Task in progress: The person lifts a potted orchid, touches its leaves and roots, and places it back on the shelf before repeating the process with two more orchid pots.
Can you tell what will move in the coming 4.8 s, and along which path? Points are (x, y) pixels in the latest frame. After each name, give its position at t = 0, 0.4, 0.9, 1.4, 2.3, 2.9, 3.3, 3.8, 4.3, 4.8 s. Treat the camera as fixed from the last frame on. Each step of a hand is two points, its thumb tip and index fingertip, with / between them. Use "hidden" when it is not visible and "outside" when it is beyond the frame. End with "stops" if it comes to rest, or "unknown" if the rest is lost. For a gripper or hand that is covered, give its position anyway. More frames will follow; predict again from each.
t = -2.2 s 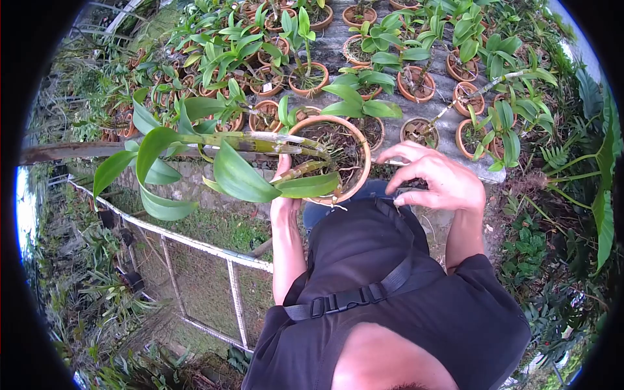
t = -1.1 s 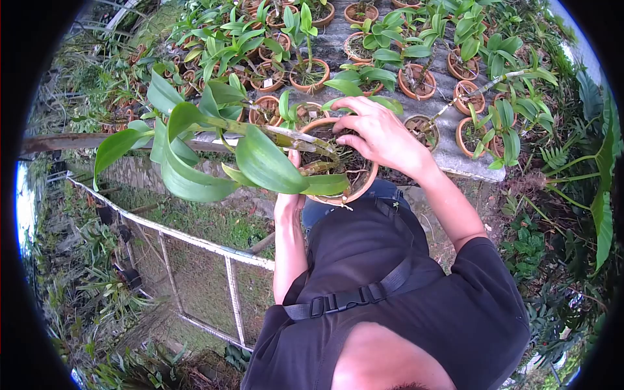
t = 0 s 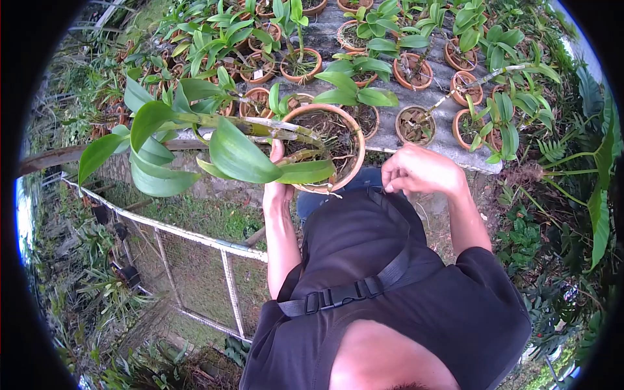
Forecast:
terracotta pot with tall long-caned orchid: (320, 148) (318, 153) (303, 162) (302, 161) (302, 157) (296, 155) (296, 160) (301, 168) (300, 154) (307, 161)
left hand: (272, 142)/(282, 131) (271, 149)/(278, 136) (253, 159)/(262, 145) (254, 161)/(265, 149) (256, 155)/(269, 146) (249, 154)/(264, 143) (251, 162)/(261, 151) (258, 173)/(272, 161) (258, 167)/(266, 147) (257, 162)/(278, 151)
right hand: (391, 188)/(391, 183) (378, 122)/(379, 111) (374, 107)/(377, 101) (364, 101)/(362, 86) (360, 108)/(361, 97) (353, 127)/(355, 114) (341, 140)/(339, 133) (316, 147)/(305, 130) (326, 127)/(316, 116) (321, 125)/(312, 116)

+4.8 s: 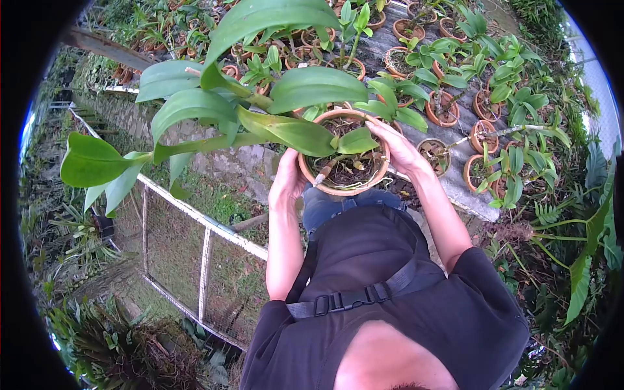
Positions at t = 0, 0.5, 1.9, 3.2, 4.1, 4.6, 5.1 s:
terracotta pot with tall long-caned orchid: (343, 152) (339, 144) (335, 134) (328, 131) (328, 122) (322, 121) (322, 122)
left hand: (298, 137)/(317, 136) (298, 137)/(312, 129) (289, 132)/(304, 122) (293, 133)/(292, 116) (297, 133)/(298, 118) (295, 130)/(296, 114) (292, 127)/(292, 111)
right hand: (369, 123)/(358, 115) (385, 147)/(384, 139) (355, 173)/(347, 149) (316, 182)/(333, 147) (308, 165)/(330, 138) (314, 156)/(327, 131) (332, 156)/(335, 138)

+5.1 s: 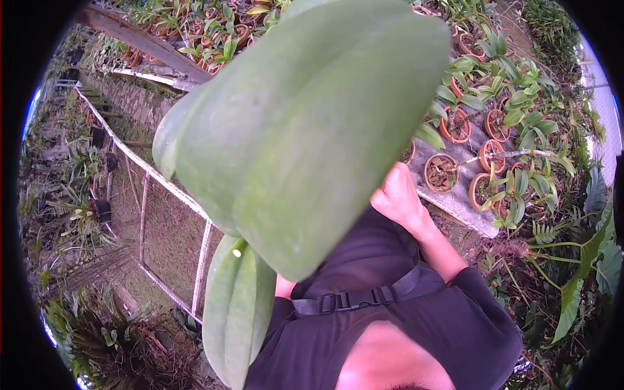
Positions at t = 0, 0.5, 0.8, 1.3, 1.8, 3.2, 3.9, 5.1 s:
terracotta pot with tall long-caned orchid: (347, 135) (356, 132) (356, 130) (352, 134) (360, 135) (356, 138) (357, 137) (344, 121)
left hand: (317, 136)/(316, 119) (322, 148)/(330, 137) (324, 140)/(327, 124) (323, 142)/(328, 128) (325, 147)/(336, 137) (315, 144)/(321, 128) (319, 145)/(334, 135) (327, 85)/(343, 87)
right hand: (358, 172)/(361, 154) (343, 174)/(360, 153) (345, 169)/(356, 153) (347, 174)/(356, 154) (342, 176)/(360, 148) (344, 200)/(347, 169) (351, 190)/(352, 156) (367, 128)/(372, 110)

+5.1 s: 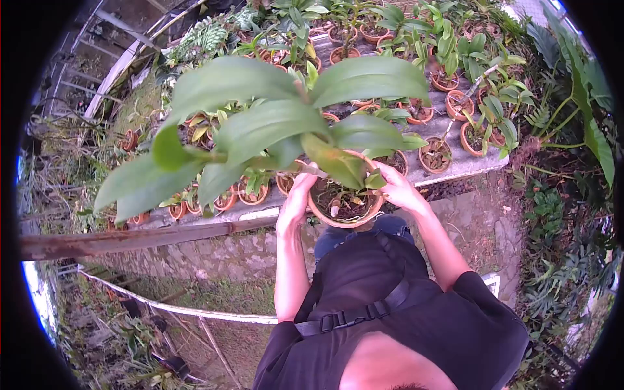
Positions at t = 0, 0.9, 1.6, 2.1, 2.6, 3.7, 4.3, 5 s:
terracotta pot with tall long-caned orchid: (346, 189) (336, 148) (326, 72) (327, 61) (339, 41) (324, 73) (330, 85) (329, 89)
left hand: (314, 172)/(324, 162) (304, 130)/(310, 114) (295, 95)/(281, 72) (285, 88)/(272, 73) (277, 129)/(279, 137) (311, 143)/(311, 143) (315, 137)/(313, 136) (319, 142)/(316, 141)
right hand: (367, 181)/(358, 163) (365, 153)/(363, 138) (353, 74)/(356, 70) (345, 66)/(350, 62) (353, 45)/(358, 42) (332, 78)/(342, 73) (338, 91)/(346, 87) (337, 97)/(342, 90)

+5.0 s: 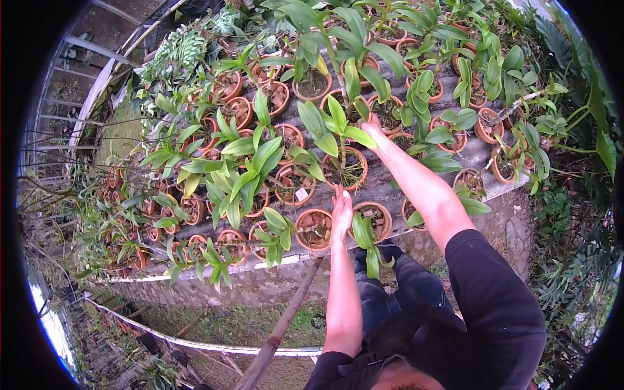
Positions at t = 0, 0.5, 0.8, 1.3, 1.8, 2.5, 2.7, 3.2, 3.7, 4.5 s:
terracotta pot with tall long-caned orchid: (345, 111) (339, 115) (336, 117) (336, 123) stops
terracotta pot with white-rooted, oval-leaved orchid: (386, 114) (386, 114) (386, 114) (386, 114) (386, 114) (386, 114) (384, 113) (384, 111) (381, 86) (400, 93)
right hand: (358, 124)/(361, 112) (348, 117)/(352, 111) (342, 119)/(349, 114) (340, 122)/(347, 119) (359, 115)/(362, 123) (382, 120)/(377, 127) (377, 117)/(374, 121) (378, 114)/(372, 115) (376, 96)/(375, 98) (411, 111)/(410, 99)

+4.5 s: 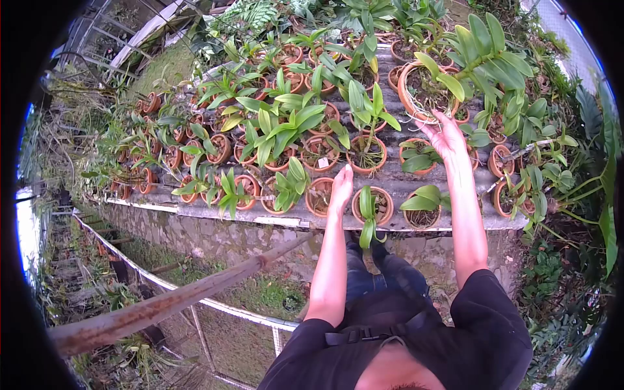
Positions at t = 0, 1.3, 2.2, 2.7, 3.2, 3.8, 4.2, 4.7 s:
terracotta pot with white-rooted, oval-leaved orchid: (428, 93) (395, 307) (398, 330) (434, 316) (435, 314) (423, 314) (434, 314) (423, 315)
left hand: (348, 167)/(350, 164) (370, 299)/(355, 264) (378, 334)/(365, 304) (409, 326)/(400, 295) (425, 320)/(395, 301) (413, 323)/(381, 305) (431, 318)/(391, 302) (421, 320)/(384, 305)
right hand: (434, 112)/(436, 105) (417, 309)/(414, 305) (420, 333)/(419, 330) (463, 312)/(462, 309) (443, 305)/(446, 296) (467, 277)/(465, 270) (441, 294)/(445, 285) (441, 303)/(438, 301)

